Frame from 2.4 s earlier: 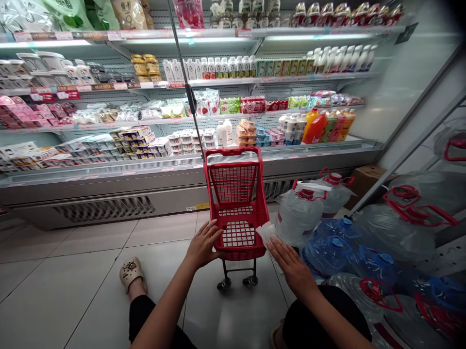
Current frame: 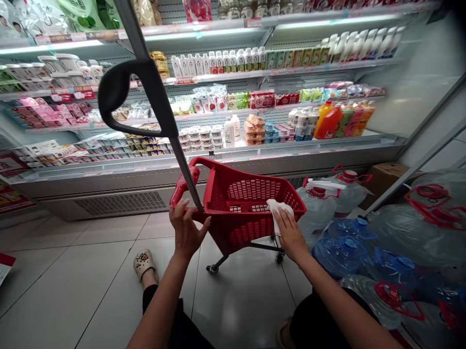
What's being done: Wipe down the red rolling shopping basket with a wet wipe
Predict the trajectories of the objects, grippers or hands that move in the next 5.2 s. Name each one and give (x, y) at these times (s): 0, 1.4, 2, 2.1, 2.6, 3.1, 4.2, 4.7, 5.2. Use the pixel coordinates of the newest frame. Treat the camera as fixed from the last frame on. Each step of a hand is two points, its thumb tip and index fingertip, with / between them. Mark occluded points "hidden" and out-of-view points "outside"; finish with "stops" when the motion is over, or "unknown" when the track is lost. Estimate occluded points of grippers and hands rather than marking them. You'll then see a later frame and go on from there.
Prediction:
white wet wipe: (280, 211) (246, 218) (250, 219) (267, 217) (247, 217) (255, 219) (276, 240) (267, 239) (262, 230)
left hand: (211, 217)/(200, 201) (213, 219)/(215, 201) (216, 220)/(219, 202) (216, 220)/(222, 203) (216, 221)/(220, 208) (238, 229)/(240, 211) (240, 219)/(238, 212) (246, 232)/(247, 220) (257, 239)/(253, 220)
right hand: (285, 232)/(276, 210) (252, 226)/(242, 210) (255, 228)/(246, 210) (269, 227)/(261, 209) (248, 228)/(240, 210) (256, 230)/(250, 212) (298, 247)/(278, 240) (283, 253)/(263, 240) (277, 249)/(259, 240)

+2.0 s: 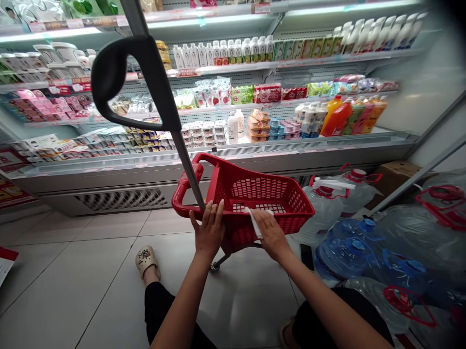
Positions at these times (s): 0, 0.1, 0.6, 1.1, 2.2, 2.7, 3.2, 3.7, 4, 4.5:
red rolling shopping basket: (245, 203) (244, 202) (244, 202) (239, 200) (247, 200) (245, 199) (246, 196) (242, 199) (235, 202) (226, 202)
white wet wipe: (256, 219) (274, 218) (253, 217) (262, 219) (284, 242) (275, 240) (269, 230) (267, 216) (244, 237) (239, 220)
left hand: (221, 220)/(225, 201) (221, 220)/(227, 202) (220, 221)/(225, 208) (244, 230)/(246, 210) (246, 219)/(244, 211) (252, 233)/(253, 220) (264, 240)/(259, 220) (248, 244)/(247, 223) (219, 234)/(214, 215) (221, 242)/(213, 222)
right hand: (261, 229)/(252, 210) (276, 228)/(268, 209) (254, 229)/(245, 210) (263, 231)/(256, 212) (307, 249)/(285, 241) (291, 255)/(270, 242) (285, 252)/(267, 242) (274, 232)/(259, 227) (256, 246)/(239, 243) (244, 233)/(229, 221)

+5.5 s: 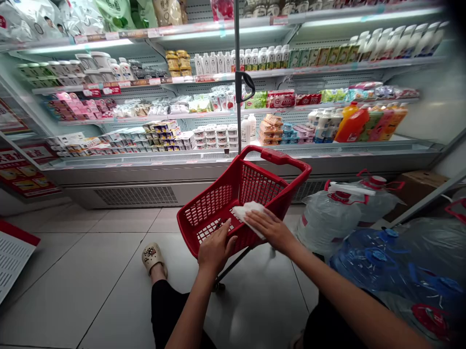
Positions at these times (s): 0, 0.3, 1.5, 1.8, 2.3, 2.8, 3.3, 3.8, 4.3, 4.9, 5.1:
red rolling shopping basket: (240, 206) (241, 206) (246, 207) (245, 204) (248, 205) (251, 202) (255, 200) (258, 204) (254, 203) (251, 202) (250, 202)
white wet wipe: (249, 213) (286, 186) (285, 186) (250, 218) (275, 196) (253, 236) (266, 234) (267, 240) (279, 217) (274, 220) (281, 206)
left hand: (234, 236)/(230, 219) (238, 236)/(233, 220) (231, 260)/(227, 226) (236, 251)/(229, 221) (231, 260)/(225, 222) (249, 257)/(241, 225) (267, 248)/(257, 228) (257, 253)/(251, 228) (258, 248)/(251, 226) (257, 248)/(252, 227) (257, 250)/(252, 231)
right hand: (262, 226)/(246, 217) (292, 206)/(278, 191) (294, 201)/(280, 188) (261, 238)/(243, 225) (287, 213)/(270, 201) (254, 266)/(253, 243) (263, 269)/(267, 247) (259, 270)/(265, 249) (266, 236)/(276, 220) (261, 239)/(271, 223) (274, 215)/(282, 203)

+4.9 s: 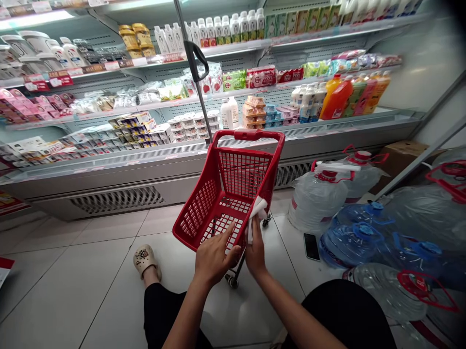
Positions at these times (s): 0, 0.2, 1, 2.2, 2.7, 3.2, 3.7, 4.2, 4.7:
red rolling shopping basket: (230, 195) (230, 195) (226, 198) (223, 197) (222, 199) (221, 198) (224, 198) (229, 196) (234, 192)
white wet wipe: (257, 211) (266, 195) (297, 174) (238, 218) (259, 172) (238, 209) (246, 199) (239, 235) (237, 228)
left hand: (238, 245)/(233, 223) (239, 247)/(234, 226) (232, 245)/(230, 232) (229, 256)/(226, 235) (234, 251)/(231, 240) (237, 256)/(230, 231) (218, 248)/(211, 216) (230, 242)/(223, 215) (228, 237)/(227, 219)
right hand: (245, 234)/(254, 215) (259, 206)/(267, 191) (300, 191)/(300, 175) (249, 222)/(232, 216) (271, 186)/(254, 176) (258, 220)/(236, 216) (263, 215)/(241, 206) (258, 252)/(233, 240) (247, 253)/(226, 234)

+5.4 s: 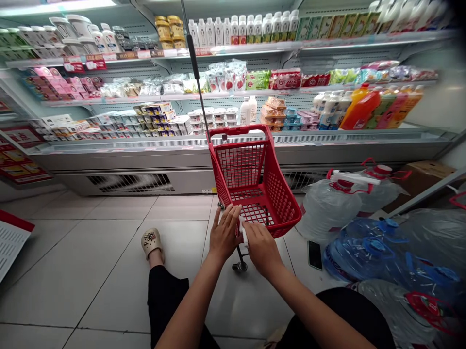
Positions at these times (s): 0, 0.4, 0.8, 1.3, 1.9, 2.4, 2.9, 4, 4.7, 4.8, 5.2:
red rolling shopping basket: (250, 185) (250, 187) (252, 186) (252, 184) (255, 188) (255, 190) (258, 188) (251, 193) (248, 200) stops
white wet wipe: (243, 228) (259, 232) (257, 204) (247, 236) (290, 226) (290, 228) (247, 245) (261, 237) (245, 246) (222, 229) (223, 233)
left hand: (238, 228)/(241, 206) (249, 232)/(243, 207) (250, 234)/(245, 209) (244, 233)/(242, 208) (250, 241)/(242, 211) (251, 245)/(244, 211) (244, 235)/(245, 211) (252, 250)/(250, 221) (238, 244)/(236, 238) (225, 241)/(229, 240) (242, 271)/(240, 255)
right hand: (252, 235)/(242, 223) (268, 235)/(257, 230) (268, 224)/(256, 214) (253, 237)/(248, 237) (293, 233)/(282, 231) (301, 236)/(282, 232) (255, 245)/(245, 234) (280, 256)/(263, 240) (260, 243)/(253, 235) (257, 245)/(249, 233) (254, 245)/(249, 241)

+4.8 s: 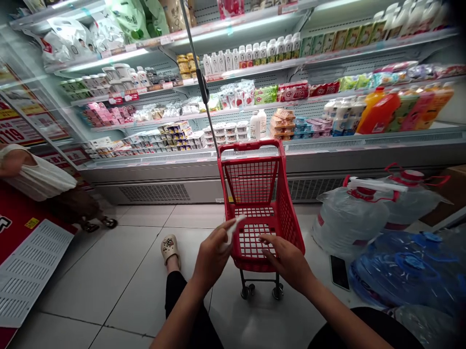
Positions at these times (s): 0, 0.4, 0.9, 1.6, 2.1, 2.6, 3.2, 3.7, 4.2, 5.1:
red rolling shopping basket: (257, 206) (259, 205) (263, 203) (269, 200) (274, 197) (274, 196) (274, 196) (275, 197) (273, 192) (266, 191)
white wet wipe: (233, 231) (235, 237) (240, 224) (257, 230) (250, 208) (236, 182) (256, 212) (234, 182) (270, 232) (275, 229)
left hand: (236, 242)/(239, 241) (253, 274)/(251, 258) (240, 246)/(250, 238) (263, 260)/(274, 249) (258, 223)/(264, 225) (242, 198)/(249, 191) (269, 231)/(276, 228) (237, 192)/(245, 187) (272, 250)/(286, 244) (293, 245)/(300, 237)
right hand: (267, 249)/(259, 237) (265, 249)/(260, 246) (274, 248)/(279, 257) (283, 250)/(276, 240) (284, 256)/(281, 252) (288, 260)/(283, 254) (301, 254)/(296, 253) (303, 254)/(297, 254) (291, 247)/(285, 244) (299, 226)/(292, 227)

